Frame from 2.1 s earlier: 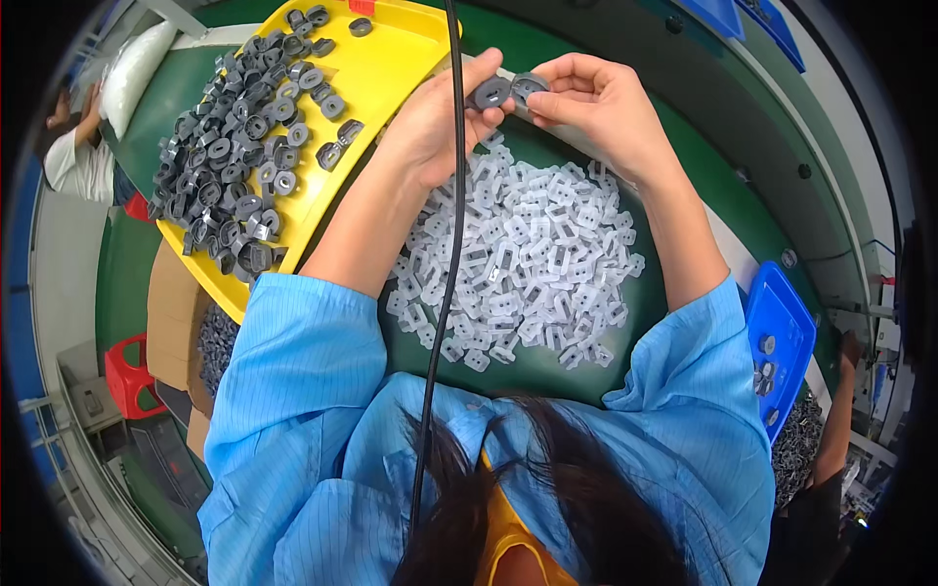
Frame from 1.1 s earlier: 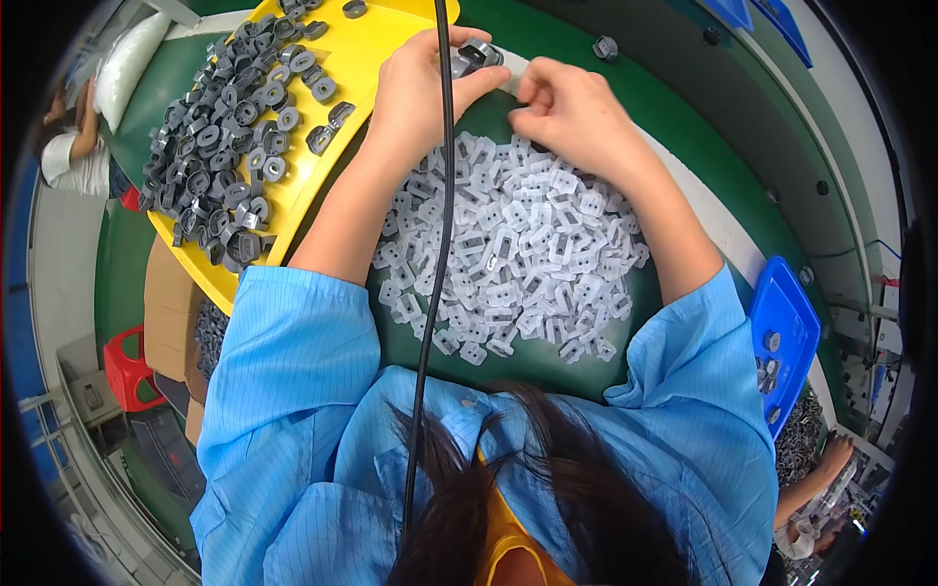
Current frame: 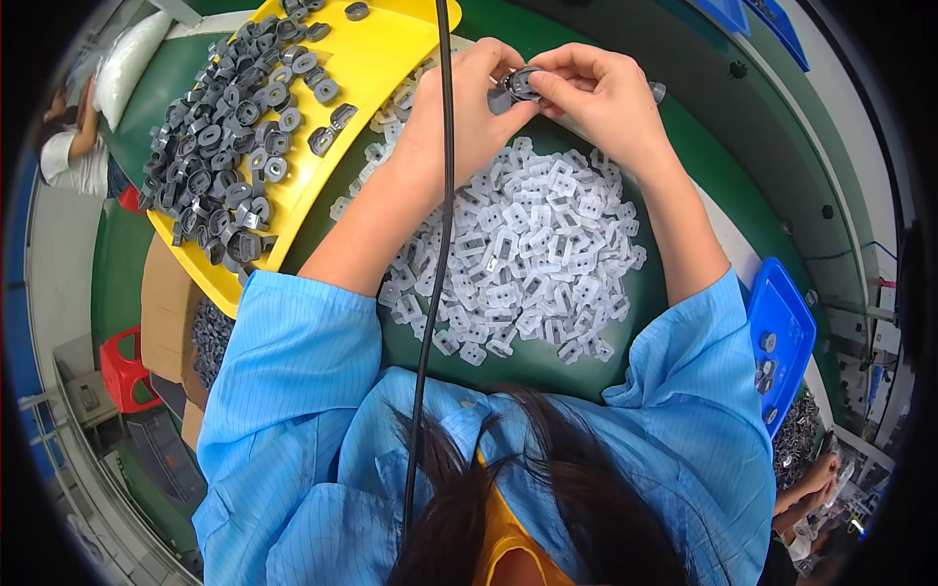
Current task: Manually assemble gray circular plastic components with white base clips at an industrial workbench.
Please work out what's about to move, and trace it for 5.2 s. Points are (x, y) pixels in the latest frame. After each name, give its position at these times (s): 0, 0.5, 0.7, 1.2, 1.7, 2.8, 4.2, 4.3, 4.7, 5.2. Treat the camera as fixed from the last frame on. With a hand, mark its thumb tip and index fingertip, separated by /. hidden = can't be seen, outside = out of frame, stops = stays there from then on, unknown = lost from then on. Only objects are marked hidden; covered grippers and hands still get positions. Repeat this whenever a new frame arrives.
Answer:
gray round plastic component: (523, 84) (531, 90) (537, 102) (565, 66) (803, 275) stops
gray round plastic component: (500, 100) (500, 101) (497, 103) (495, 62) (496, 71) (551, 79) (549, 78) (566, 76) (592, 70) (723, 175)
gray round plastic component: hidden hidden hidden (464, 71) (467, 76) (519, 83) (511, 70) (535, 68) (499, 76) (531, 81)
white plastic base clip: (525, 79) (535, 91) (538, 102) hidden hidden hidden hidden hidden hidden hidden
left hand: (528, 105)/(517, 61) (531, 105)/(529, 73) (530, 118)/(534, 81) (503, 83)/(493, 43) (514, 94)/(497, 48) (541, 109)/(532, 68) (540, 95)/(529, 59) (518, 71)/(513, 53) (521, 74)/(511, 76) (526, 102)/(526, 66)
right hand: (534, 82)/(533, 70) (540, 85)/(535, 76) (542, 100)/(538, 92) (568, 70)/(563, 56) (534, 149)/(537, 144) (547, 79)/(556, 61) (549, 74)/(544, 67) (566, 73)/(560, 70) (584, 68)/(591, 61) (598, 159)/(608, 146)

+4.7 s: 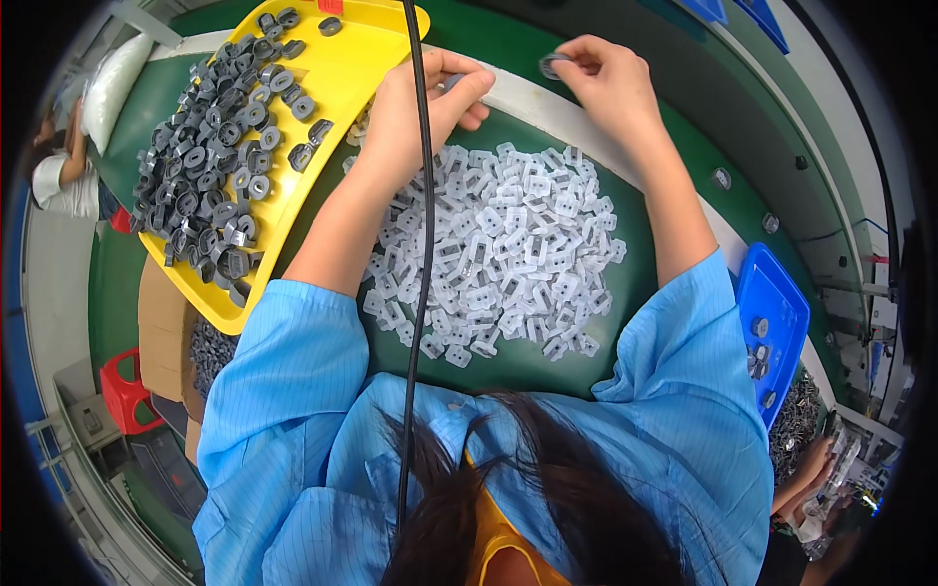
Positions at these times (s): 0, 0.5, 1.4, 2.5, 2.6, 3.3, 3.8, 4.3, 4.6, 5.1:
gray round plastic component: (554, 66) (692, 161) stops
gray round plastic component: (451, 84) (484, 85) (487, 94) (575, 71) (579, 66) (778, 217) stops
gray round plastic component: hidden hidden hidden hidden hidden hidden (461, 80) (484, 84) (486, 66) (503, 87)
white plastic base clip: hidden hidden hidden hidden hidden hidden hidden (499, 66) (473, 69) (489, 90)
left hand: (488, 76)/(480, 79) (495, 104)/(494, 67) (503, 103)/(485, 75) (320, 115)/(305, 103) (311, 126)/(299, 114) (380, 81)/(379, 68) (446, 84)/(432, 83) (473, 101)/(467, 77) (482, 94)/(462, 59) (493, 112)/(488, 74)
right hand: (553, 65)/(561, 57) (572, 155)/(582, 141) (503, 85)/(511, 86) (581, 68)/(583, 52) (582, 63)/(585, 42) (485, 128)/(461, 111) (461, 69)/(459, 58) (507, 62)/(500, 63) (485, 72)/(489, 69) (492, 83)/(484, 82)

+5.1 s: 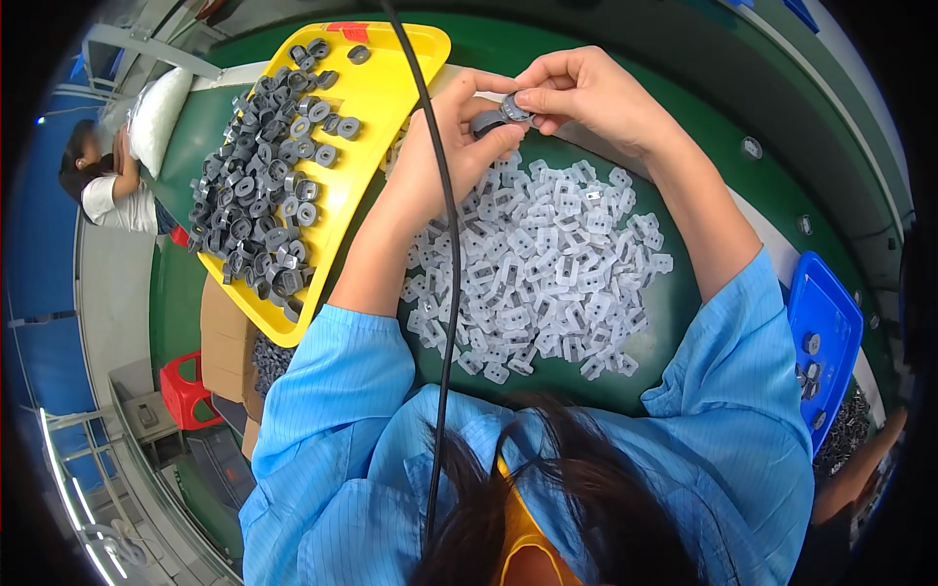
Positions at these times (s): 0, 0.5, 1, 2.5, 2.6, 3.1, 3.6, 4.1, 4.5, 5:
gray round plastic component: (516, 108) (548, 71) (671, 109) stops
gray round plastic component: (485, 123) (474, 97) (473, 109) (491, 115) (490, 115) (587, 60) (658, 98) stops
gray round plastic component: hidden hidden hidden (341, 132) (341, 132) (341, 132) (369, 130) (366, 110) (497, 90) (505, 99)
gray round plastic component: hidden hidden hidden hidden hidden hidden hidden (352, 124) (475, 120) (479, 119)
white plastic base clip: hidden (511, 133) (505, 130) (506, 112) (508, 110) hidden hidden hidden hidden hidden
white plastic base clip: hidden hidden hidden hidden hidden (489, 122) (517, 123) (509, 117) (496, 81) (512, 94)
left hand: (522, 130)/(513, 91) (468, 85)/(477, 69) (490, 117)/(466, 86) (520, 133)/(514, 97) (521, 131)/(514, 92) (334, 142)/(353, 102) (372, 136)/(380, 110) (366, 117)/(367, 86) (467, 78)/(496, 74) (492, 87)/(497, 87)
right hand: (517, 100)/(511, 100) (550, 75)/(555, 64) (523, 129)/(515, 120) (521, 118)/(517, 111) (518, 113)/(510, 104) (590, 57)/(590, 37) (525, 122)/(505, 111) (511, 121)/(527, 112) (509, 85)/(517, 78) (527, 96)/(539, 85)

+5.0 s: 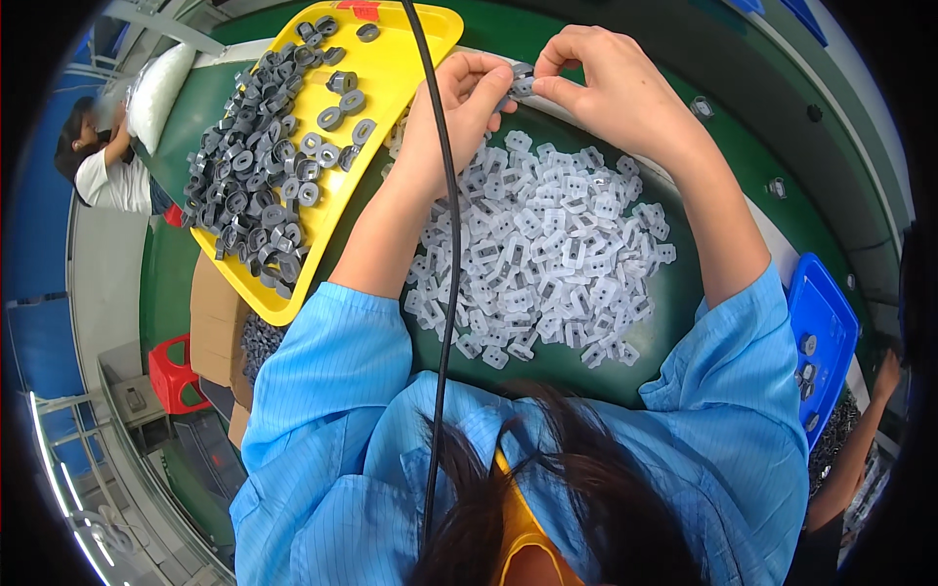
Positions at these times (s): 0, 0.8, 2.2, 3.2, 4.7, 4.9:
gray round plastic component: (520, 81) (518, 83) (738, 167) stops
gray round plastic component: (491, 101) (496, 100) (487, 79) (504, 83) (523, 89) (551, 81)
white plastic base clip: hidden hidden (509, 139) (507, 85) (525, 89) hidden
left hand: (505, 71)/(509, 72) (500, 62)/(509, 64) (501, 101)/(483, 66) (517, 99)/(501, 64) (536, 114)/(541, 72) (517, 106)/(522, 52)
right hand: (540, 81)/(553, 72) (523, 77)/(524, 74) (533, 136)/(524, 122) (515, 86)/(522, 74) (533, 91)/(524, 80) (553, 73)/(543, 63)

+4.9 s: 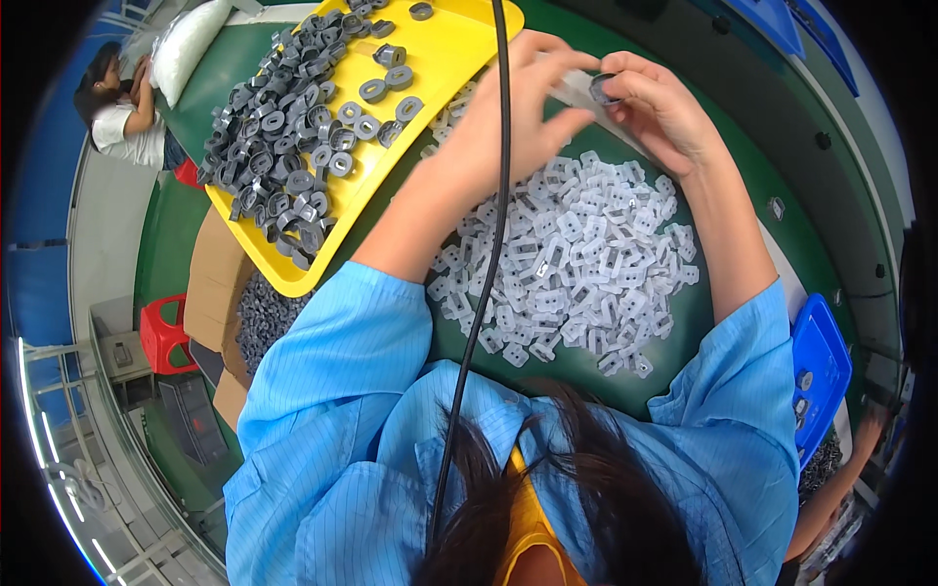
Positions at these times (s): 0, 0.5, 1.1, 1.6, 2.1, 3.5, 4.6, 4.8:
gray round plastic component: (604, 89) (809, 235) stops
gray round plastic component: (399, 78) (407, 73) (555, 67) (551, 68) (552, 69) (555, 78) (637, 80) (650, 85)
gray round plastic component: hidden hidden (514, 86) (512, 92) (512, 96) hidden (535, 65) (528, 67)
gray round plastic component: hidden hidden hidden (494, 55) (502, 56) hidden (499, 83) (501, 84)
white plastic base clip: hidden (554, 135) (558, 123) (574, 112) (569, 115) (551, 82) hidden hidden
left hand: (568, 108)/(581, 56) (401, 88)/(407, 56) (518, 41)/(535, 51) (533, 62)/(531, 48) (533, 63)/(534, 51) (559, 91)/(562, 49) (550, 85)/(534, 52) (546, 83)/(533, 52)
right hand: (607, 82)/(596, 70) (574, 125)/(563, 109) (570, 120)/(575, 109) (583, 110)/(582, 96) (575, 118)/(570, 102) (557, 86)/(567, 86) (640, 71)/(642, 61) (617, 102)/(617, 82)

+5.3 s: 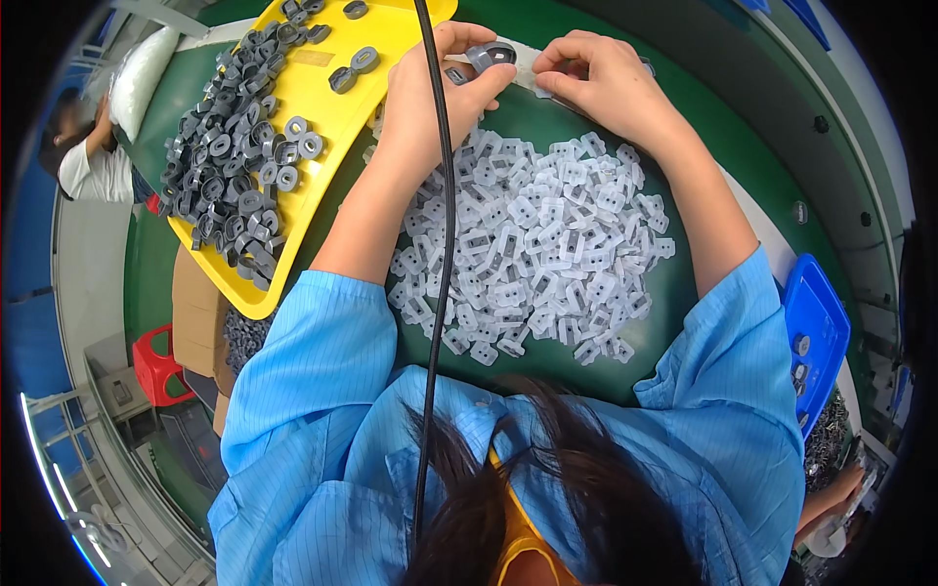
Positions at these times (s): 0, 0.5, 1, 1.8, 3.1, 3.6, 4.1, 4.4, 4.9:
gray round plastic component: (494, 56) (483, 58) (512, 60) (507, 56) (606, 45) (636, 58) (675, 80) (675, 80) hidden
gray round plastic component: (457, 75) (451, 74) (459, 73) (472, 70) (496, 71) (506, 69) (514, 83) (526, 92) (544, 94)
gray round plastic component: hidden hidden hidden (462, 88) hidden (476, 83) (487, 91) (503, 99) (501, 96)
white plastic base clip: (542, 89) (541, 86) (518, 59) (500, 55) hidden hidden hidden hidden hidden
white plastic base clip: hidden hidden hidden hidden hidden (569, 74) (521, 72) (530, 80) (545, 96)
left hand: (510, 72)/(488, 40) (495, 76)/(479, 39) (515, 80)/(499, 44) (514, 79)/(487, 44) (504, 63)/(503, 51) (523, 90)/(511, 50) (526, 101)/(528, 58) (563, 118)/(529, 70) (552, 119)/(542, 68)
right hand: (545, 79)/(552, 73) (569, 83)/(564, 79) (535, 58)/(536, 59) (511, 61)/(522, 58) (609, 60)/(611, 43) (574, 92)/(570, 84) (538, 70)/(546, 63) (535, 83)/(543, 70) (555, 89)/(562, 71)

